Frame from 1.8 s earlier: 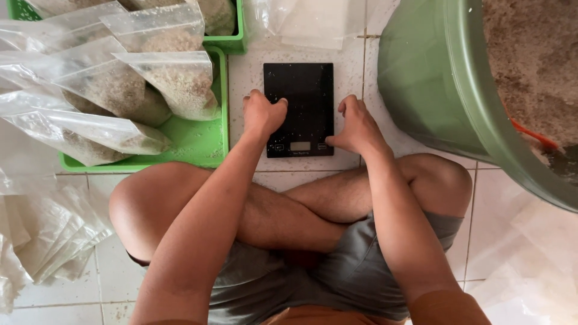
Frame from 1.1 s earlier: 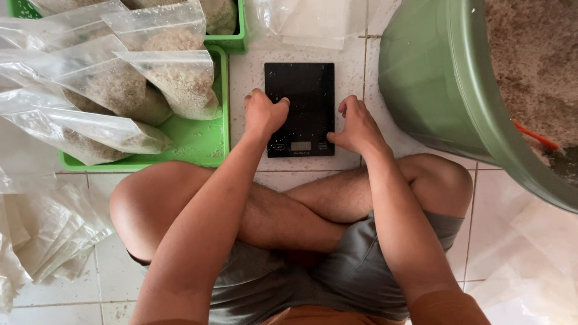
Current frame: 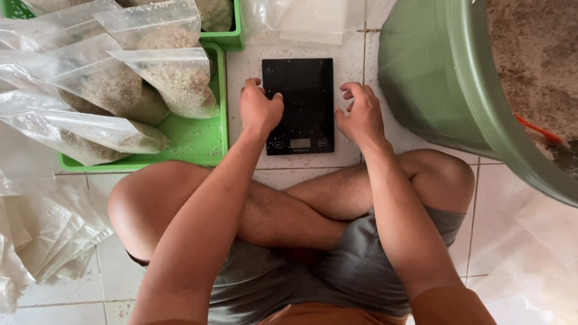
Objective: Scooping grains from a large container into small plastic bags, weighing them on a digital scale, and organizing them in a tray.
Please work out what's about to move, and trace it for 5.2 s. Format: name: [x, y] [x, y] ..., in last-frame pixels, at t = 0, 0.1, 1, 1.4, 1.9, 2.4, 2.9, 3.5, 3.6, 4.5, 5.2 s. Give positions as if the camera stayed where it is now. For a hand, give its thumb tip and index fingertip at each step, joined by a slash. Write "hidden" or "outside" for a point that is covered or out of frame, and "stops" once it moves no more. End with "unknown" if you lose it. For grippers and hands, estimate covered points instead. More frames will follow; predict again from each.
small clear zip bag: hidden hidden hidden hidden hidden [306, 8] [298, 33] [314, 155] [311, 171] [331, 236] [336, 183]
left hand: [277, 96]/[259, 84] [275, 97]/[261, 85] [298, 104]/[287, 81] [298, 40]/[277, 32] [291, 7]/[275, 9] outside [318, 63]/[314, 61] [312, 179]/[252, 149] [319, 199]/[250, 157] [363, 247]/[273, 236] [374, 184]/[306, 143]
right hand: [337, 111]/[342, 92] [335, 116]/[342, 93] [331, 107]/[343, 83] [329, 105]/[343, 76] [319, 107]/[326, 79] [320, 110]/[326, 82] [324, 100]/[343, 61] [340, 144]/[341, 144] [337, 163]/[337, 161] [360, 254]/[349, 235] [370, 130]/[369, 105]

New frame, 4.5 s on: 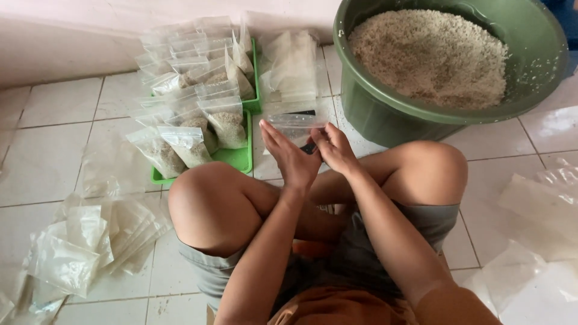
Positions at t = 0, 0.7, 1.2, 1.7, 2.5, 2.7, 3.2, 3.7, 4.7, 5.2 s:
small clear zip bag: [294, 126] [292, 105] [286, 100] outside [392, 25] [392, 18] [391, 20] [387, 20] stops
orange plastic scoop: [410, 96] [410, 96] [410, 96] [410, 96] [397, 111] [401, 88] [399, 91] [451, 3] outside [420, 55]
left hand: [319, 142]/[265, 120] [314, 110]/[273, 84] [307, 109]/[271, 79] outside [397, 55]/outside [405, 46]/outside [404, 50]/outside [399, 51]/outside [396, 49]/outside [396, 49]/outside
right hand: [310, 131]/[309, 135] [317, 105]/[315, 98] [302, 107]/[300, 92] [432, 44]/[438, 35] [416, 111]/[423, 112] [420, 92]/[427, 97] [411, 91]/[415, 100] [467, 22]/[466, 32] outside [425, 63]/[432, 69]

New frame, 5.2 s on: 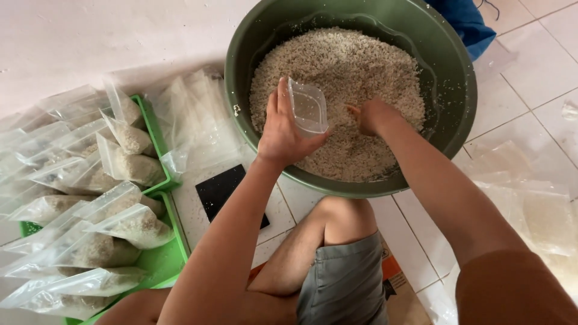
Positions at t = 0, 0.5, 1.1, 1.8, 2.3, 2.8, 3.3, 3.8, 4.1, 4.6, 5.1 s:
small clear zip bag: [308, 107] [309, 108] [311, 113] [308, 107] [304, 106] [307, 109] [311, 115] [310, 111] [309, 115] [306, 112] [305, 119]
orange plastic scoop: [354, 111] [354, 99] [333, 95] [370, 77] [336, 129] [356, 77] [324, 103] [370, 67] [338, 105] [347, 91] [325, 98]
left hand: [330, 136]/[283, 79] [328, 137]/[290, 82] [333, 134]/[288, 81] [329, 131]/[286, 85] [327, 131]/[283, 84] [326, 140]/[286, 88] [327, 136]/[285, 87] [326, 137]/[285, 90] [325, 135]/[286, 93] [322, 133]/[279, 89] [320, 134]/[270, 84]
right hand: [362, 119]/[370, 117] [375, 108]/[371, 110] [365, 108]/[367, 122] [390, 94]/[395, 93] [347, 124]/[358, 134] [382, 96]/[380, 92] [357, 118]/[368, 134] [395, 87]/[405, 97] [342, 119]/[346, 114] [371, 98]/[371, 107] [355, 116]/[363, 130]

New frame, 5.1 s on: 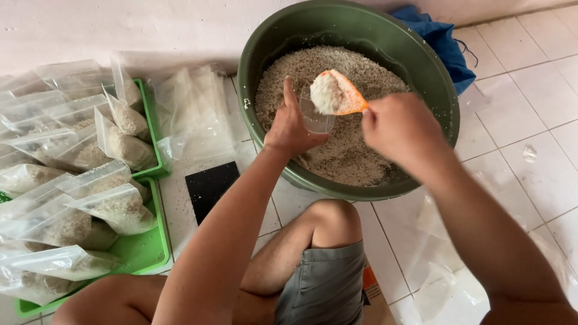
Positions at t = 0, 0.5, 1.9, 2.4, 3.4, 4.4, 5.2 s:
orange plastic scoop: [344, 95] [367, 72] [352, 94] [338, 99] [339, 104] [348, 90] [353, 131]
right hand: [369, 114]/[374, 129] [388, 97]/[394, 112] [380, 116]/[379, 128] [362, 121]/[373, 128] [355, 109]/[367, 124] [373, 113]/[386, 124] [371, 131]/[383, 142]

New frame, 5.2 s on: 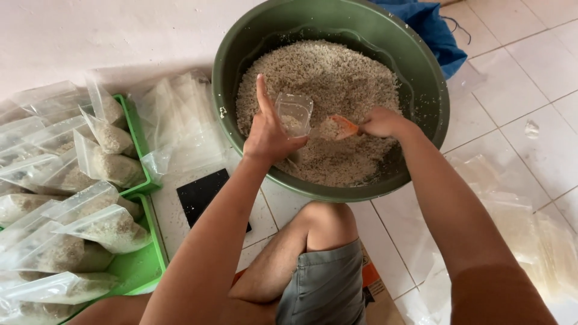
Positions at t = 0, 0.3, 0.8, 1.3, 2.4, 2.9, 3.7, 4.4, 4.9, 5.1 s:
small clear zip bag: [294, 116] [295, 117] [297, 120] [297, 119] [297, 124] [298, 120] [295, 120] [298, 124] stops
orange plastic scoop: [341, 127] [346, 94] [323, 93] [320, 131] [309, 106] [339, 110] [338, 84] [323, 107] [357, 161] [374, 159]
left hand: [306, 136]/[258, 77] [307, 136]/[259, 79] [308, 138]/[261, 81] [310, 134]/[261, 78] [306, 138]/[261, 82] [309, 140]/[261, 82] [305, 138]/[257, 82] [307, 139]/[260, 84] [310, 140]/[264, 86] [313, 141]/[267, 85]
right hand: [359, 125]/[372, 135] [374, 112]/[369, 111] [351, 114]/[365, 118] [332, 130]/[339, 130] [338, 123]/[342, 120] [352, 119]/[357, 115] [364, 104]/[360, 99] [357, 120]/[362, 124] [366, 149]/[376, 157] [338, 145]/[339, 122]

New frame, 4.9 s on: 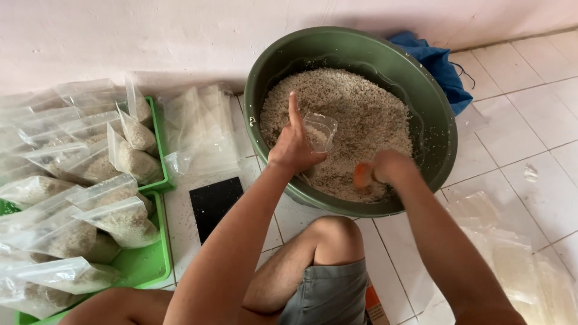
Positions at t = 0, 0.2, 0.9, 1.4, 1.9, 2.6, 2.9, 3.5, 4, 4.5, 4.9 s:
small clear zip bag: [318, 135] [320, 133] [322, 145] [334, 151] [329, 127] [227, 197] stops
orange plastic scoop: [363, 175] [379, 172] stops
left hand: [324, 149]/[289, 94] [328, 149]/[292, 94] [297, 133]/[321, 125] [305, 116]/[307, 117] [304, 87]/[310, 98] [202, 201]/[202, 199] [207, 204]/[206, 204] [207, 205]/[206, 201] [207, 213]/[201, 184] [196, 210]/[191, 204] [199, 221]/[184, 203]
right hand: [374, 164]/[381, 173] [351, 155]/[353, 136] [339, 153]/[341, 139] [367, 135]/[365, 135] [373, 112]/[380, 103] [255, 181]/[255, 179] [252, 190]/[251, 187] [251, 189]/[248, 184] [245, 196]/[245, 179] [267, 193]/[265, 188] [265, 198]/[255, 186]

